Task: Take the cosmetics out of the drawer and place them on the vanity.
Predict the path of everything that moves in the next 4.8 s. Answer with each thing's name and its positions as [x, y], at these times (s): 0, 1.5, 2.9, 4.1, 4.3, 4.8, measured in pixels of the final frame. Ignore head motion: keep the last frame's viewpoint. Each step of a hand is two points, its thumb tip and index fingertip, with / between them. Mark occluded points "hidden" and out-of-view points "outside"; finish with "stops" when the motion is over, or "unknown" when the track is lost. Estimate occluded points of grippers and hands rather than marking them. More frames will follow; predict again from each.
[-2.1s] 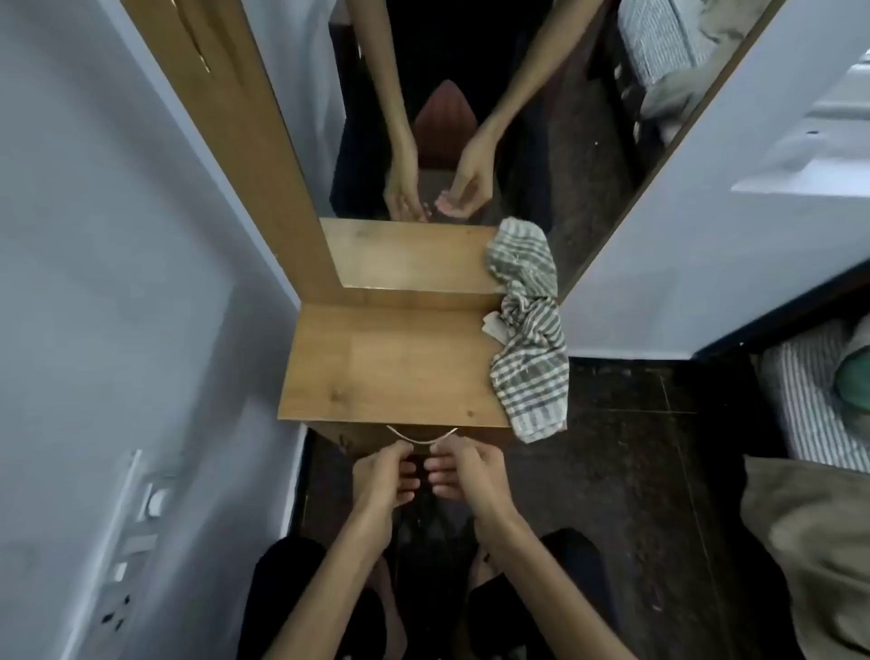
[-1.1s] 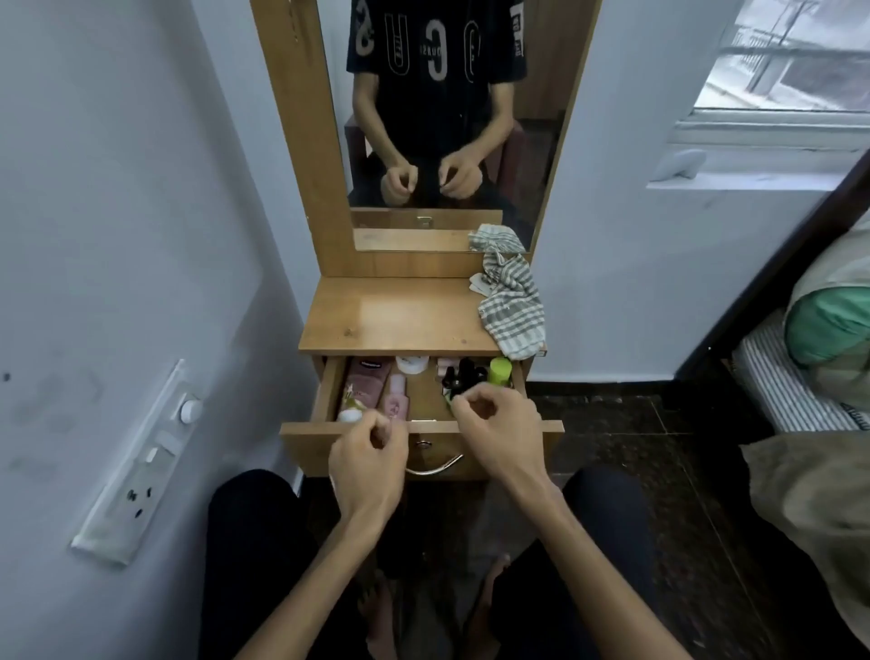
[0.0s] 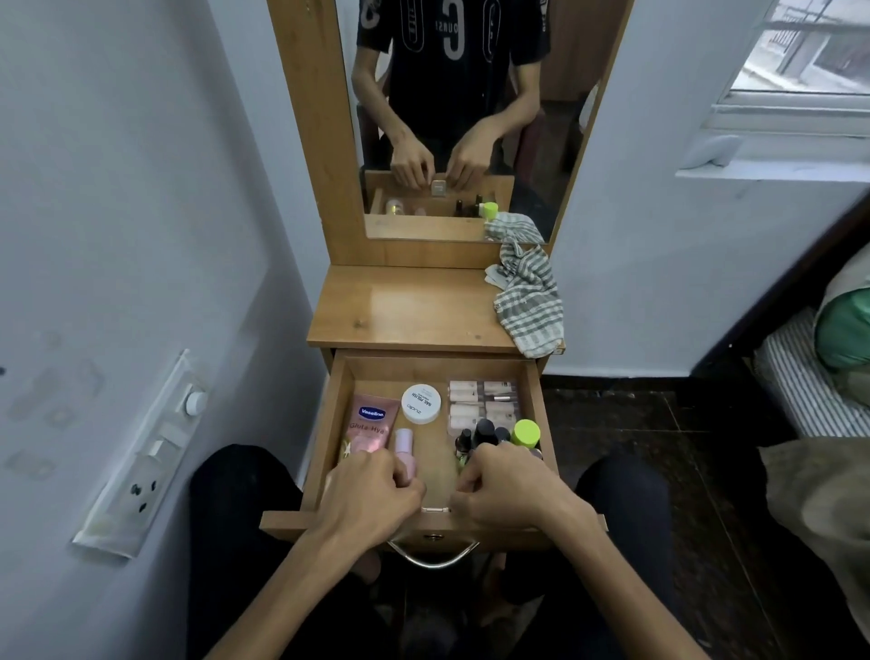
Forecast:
clear plastic cosmetics case: [483, 404] [470, 376] [446, 279] [447, 286] stops
lime green bottle: [525, 435] [525, 435] [525, 435] [524, 428] [524, 426] [478, 303]
black bottle: [485, 433] [485, 433] [485, 433] [486, 421] [483, 417] [430, 299]
left hand: [415, 468]/[399, 496] [439, 398]/[449, 393] [421, 284]/[424, 282] [486, 425]/[497, 411] [489, 416]/[497, 402] [430, 289]/[435, 275]
right hand: [454, 494]/[461, 503] [517, 368]/[510, 362] [480, 284]/[480, 292] [521, 434]/[504, 409] [516, 432]/[504, 406] [470, 298]/[470, 277]

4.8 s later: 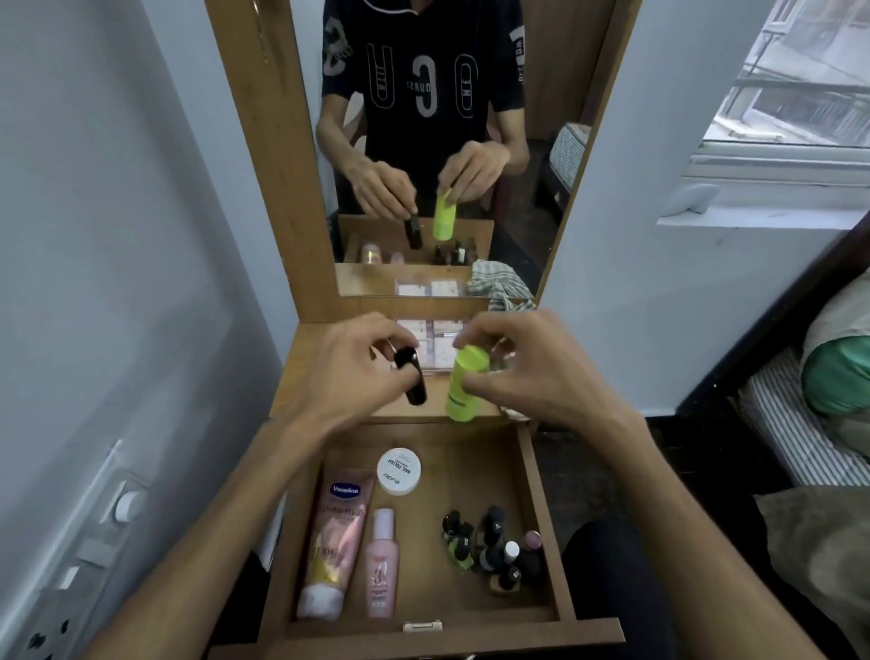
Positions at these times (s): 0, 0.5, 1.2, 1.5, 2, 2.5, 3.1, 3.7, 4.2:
lime green bottle: [466, 384] [375, 317] [377, 305] stops
black bottle: [411, 376] [357, 313] [356, 307] stops
small bluish bottle with black cap: [450, 525] [450, 525] [450, 525] [450, 525] [453, 520] [377, 399] [363, 331] stops
small clear bottle with black cap: [492, 523] [492, 523] [492, 523] [492, 523] [492, 515] [422, 391] [382, 328] [382, 335] [382, 335]
left hand: [410, 364]/[416, 347] [354, 305]/[354, 293] [358, 323]/[359, 310] [423, 464]/[443, 453] [449, 522]/[467, 509] [377, 397]/[382, 384] [358, 331]/[364, 312] [399, 428]/[407, 419] [441, 524]/[481, 519]
right hand: [457, 377]/[456, 351] [372, 313]/[363, 297] [408, 333]/[397, 322] [478, 453]/[460, 454] [505, 506]/[476, 498] [417, 391]/[419, 378] [379, 331]/[383, 323] [455, 438]/[443, 431] [499, 529]/[485, 518]

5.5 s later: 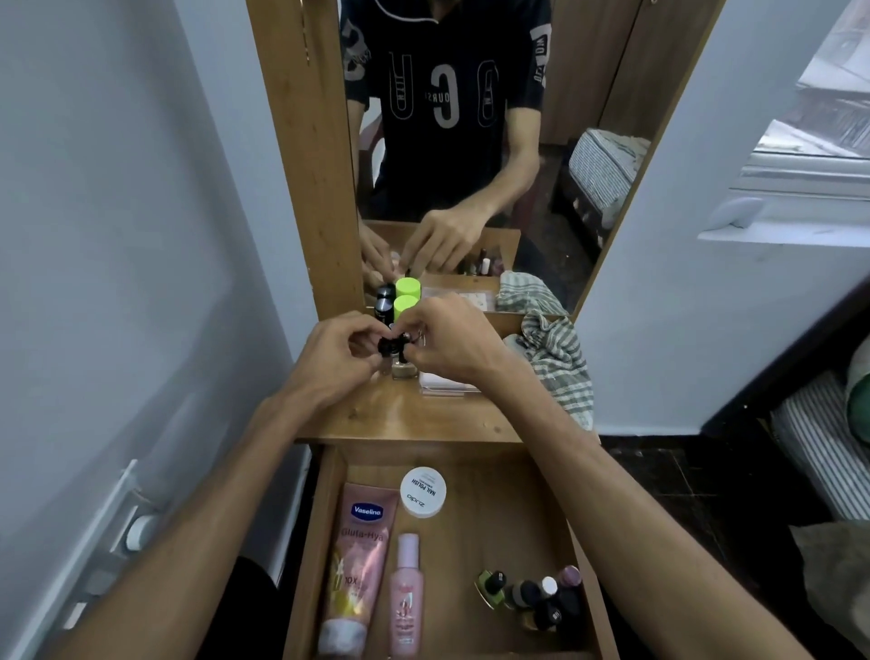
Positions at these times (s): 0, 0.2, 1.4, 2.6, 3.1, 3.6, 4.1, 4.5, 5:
green nail polish with black cap: [491, 588] [491, 588] [480, 579] [388, 366] stops
gray nail polish bottle: [522, 593] [522, 593] [516, 587] [412, 372] [415, 378] [415, 378] [415, 378] hidden hidden
dark nail polish with white cap: [544, 591] [544, 591] [544, 591] [544, 591] [544, 591] [544, 590] [469, 509] [383, 382] [383, 380]
small red bottle with pink cap: [570, 580] [570, 580] [570, 580] [570, 580] [570, 580] [533, 549] [493, 515] [410, 394] [409, 387]
left hand: [373, 360]/[392, 338] [369, 365]/[388, 335] [481, 574]/[488, 561] [387, 357]/[384, 343] [493, 536]/[500, 519] [547, 595]/[562, 575] [474, 511]/[473, 499] [387, 382]/[389, 373] [387, 380]/[389, 351]
right hand: [413, 348]/[389, 337] [419, 351]/[397, 322] [507, 589]/[504, 570] [417, 381]/[411, 359] [552, 534]/[532, 532] [560, 574]/[559, 572] [492, 512]/[498, 503] [410, 392]/[411, 388] [413, 380]/[407, 366]

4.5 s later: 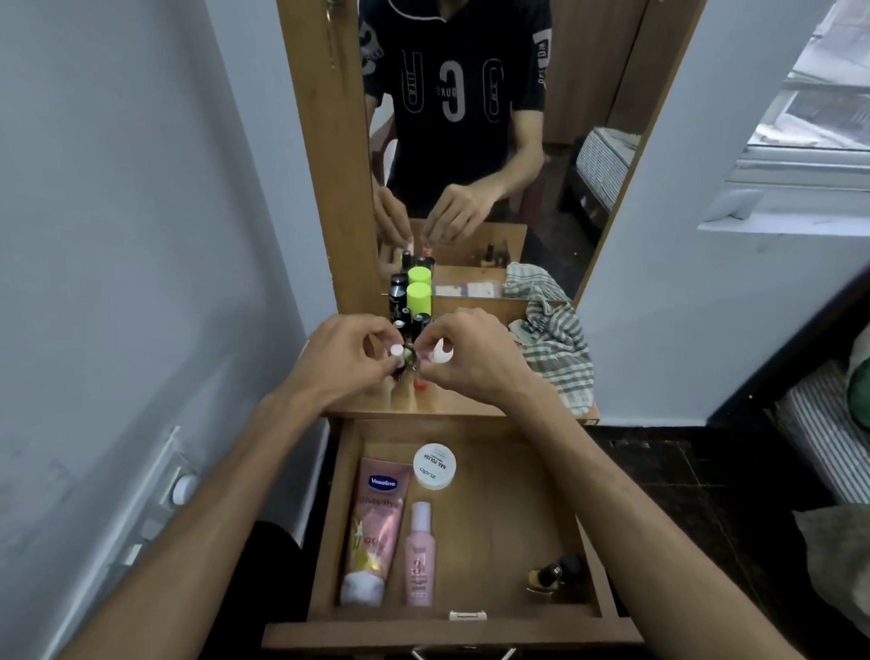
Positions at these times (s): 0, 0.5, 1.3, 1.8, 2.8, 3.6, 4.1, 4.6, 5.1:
yellow nail polish with black cap: [542, 580] [542, 580] [547, 574] [483, 510] [399, 384] stops
brown nail polish with black cap: [570, 570] [570, 570] [569, 568] [516, 503] [423, 382] stops
pink Vaseline tube: [374, 531] [374, 531] [374, 531] [374, 531] [374, 531] [384, 512] [392, 496] [316, 436] [344, 287]
pink bottle with pale cap: [420, 557] [420, 557] [420, 557] [420, 557] [420, 557] [418, 556] [441, 532] [411, 467] [368, 319]
left hand: [401, 359]/[402, 350] [400, 357]/[402, 331] [566, 587]/[557, 557] [492, 505]/[492, 490] [404, 382]/[402, 357] [398, 534]/[386, 487] [400, 526]/[388, 475] [337, 467]/[317, 428] [351, 316]/[346, 274]
right hand: [422, 367]/[423, 363] [424, 356]/[419, 344] [567, 569]/[559, 542] [515, 504]/[520, 490] [426, 385]/[431, 361] [420, 515]/[439, 505] [429, 498]/[439, 473] [401, 444]/[409, 413] [366, 311]/[364, 289]

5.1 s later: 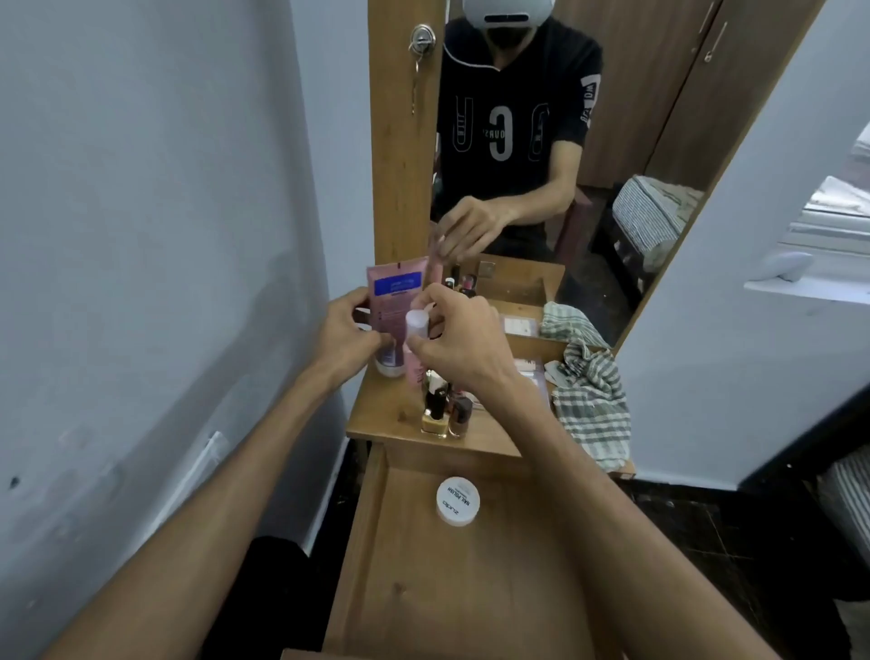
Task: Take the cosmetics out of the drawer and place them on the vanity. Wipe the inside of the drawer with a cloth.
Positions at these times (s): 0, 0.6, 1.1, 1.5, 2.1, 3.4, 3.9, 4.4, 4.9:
green and white checked cloth: [590, 406] [590, 406] [590, 406] [590, 406] [590, 406] [576, 529] [531, 532] [419, 522] [386, 591]
round white jar: [458, 501] [458, 501] [458, 501] [461, 495] [380, 399] [396, 387] stops
left hand: [394, 340]/[394, 299] [400, 338]/[379, 292] [433, 476]/[429, 466] [475, 508]/[450, 479] [403, 416]/[369, 388] [441, 508]/[437, 504] [375, 530]/[361, 475] [382, 520]/[366, 476] [372, 529]/[362, 482]
right hand: [412, 338]/[413, 316] [415, 342]/[419, 302] [500, 426]/[491, 421] [522, 462]/[513, 455] [569, 405]/[570, 391] [601, 494]/[601, 478] [509, 534]/[543, 500] [408, 533]/[425, 488] [385, 610]/[404, 581]

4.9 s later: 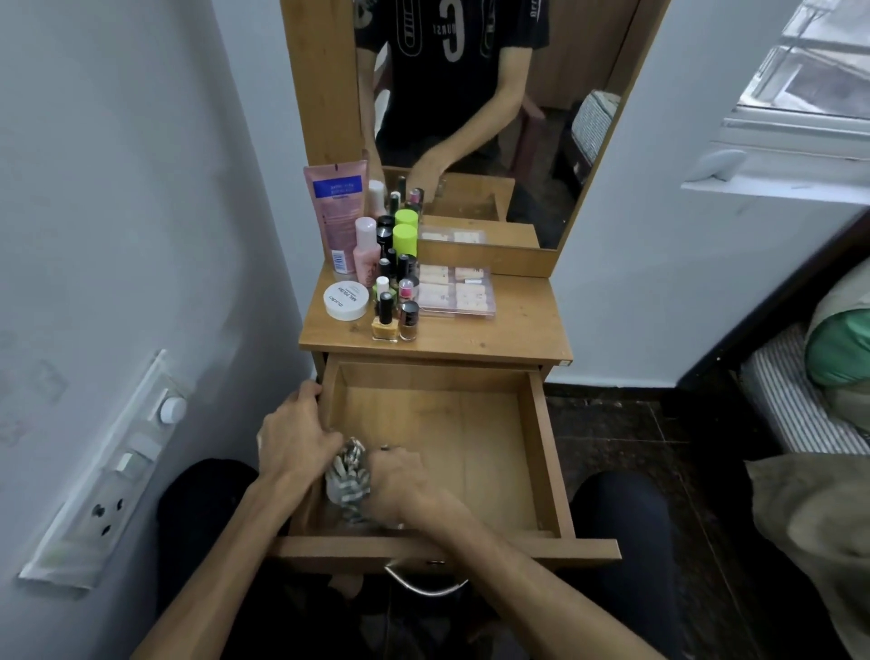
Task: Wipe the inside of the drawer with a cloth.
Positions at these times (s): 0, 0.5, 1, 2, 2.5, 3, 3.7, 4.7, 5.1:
green and white checked cloth: [352, 480] [485, 443] [423, 387] [424, 525] [528, 469] [541, 388] [573, 546] [300, 374] [306, 460]
left hand: [334, 429]/[321, 391] [335, 432]/[321, 391] [334, 426]/[323, 392] [393, 486]/[411, 490] [506, 447]/[523, 446] [538, 396]/[542, 378] [549, 507]/[547, 506] [299, 392]/[315, 394] [297, 416]/[311, 440]
right hand: [351, 494]/[368, 472] [503, 434]/[513, 406] [412, 405]/[448, 373] [397, 514]/[400, 516] [514, 466]/[523, 456] [535, 414]/[538, 394] [558, 521]/[565, 479] [313, 398]/[304, 373] [304, 436]/[304, 425]

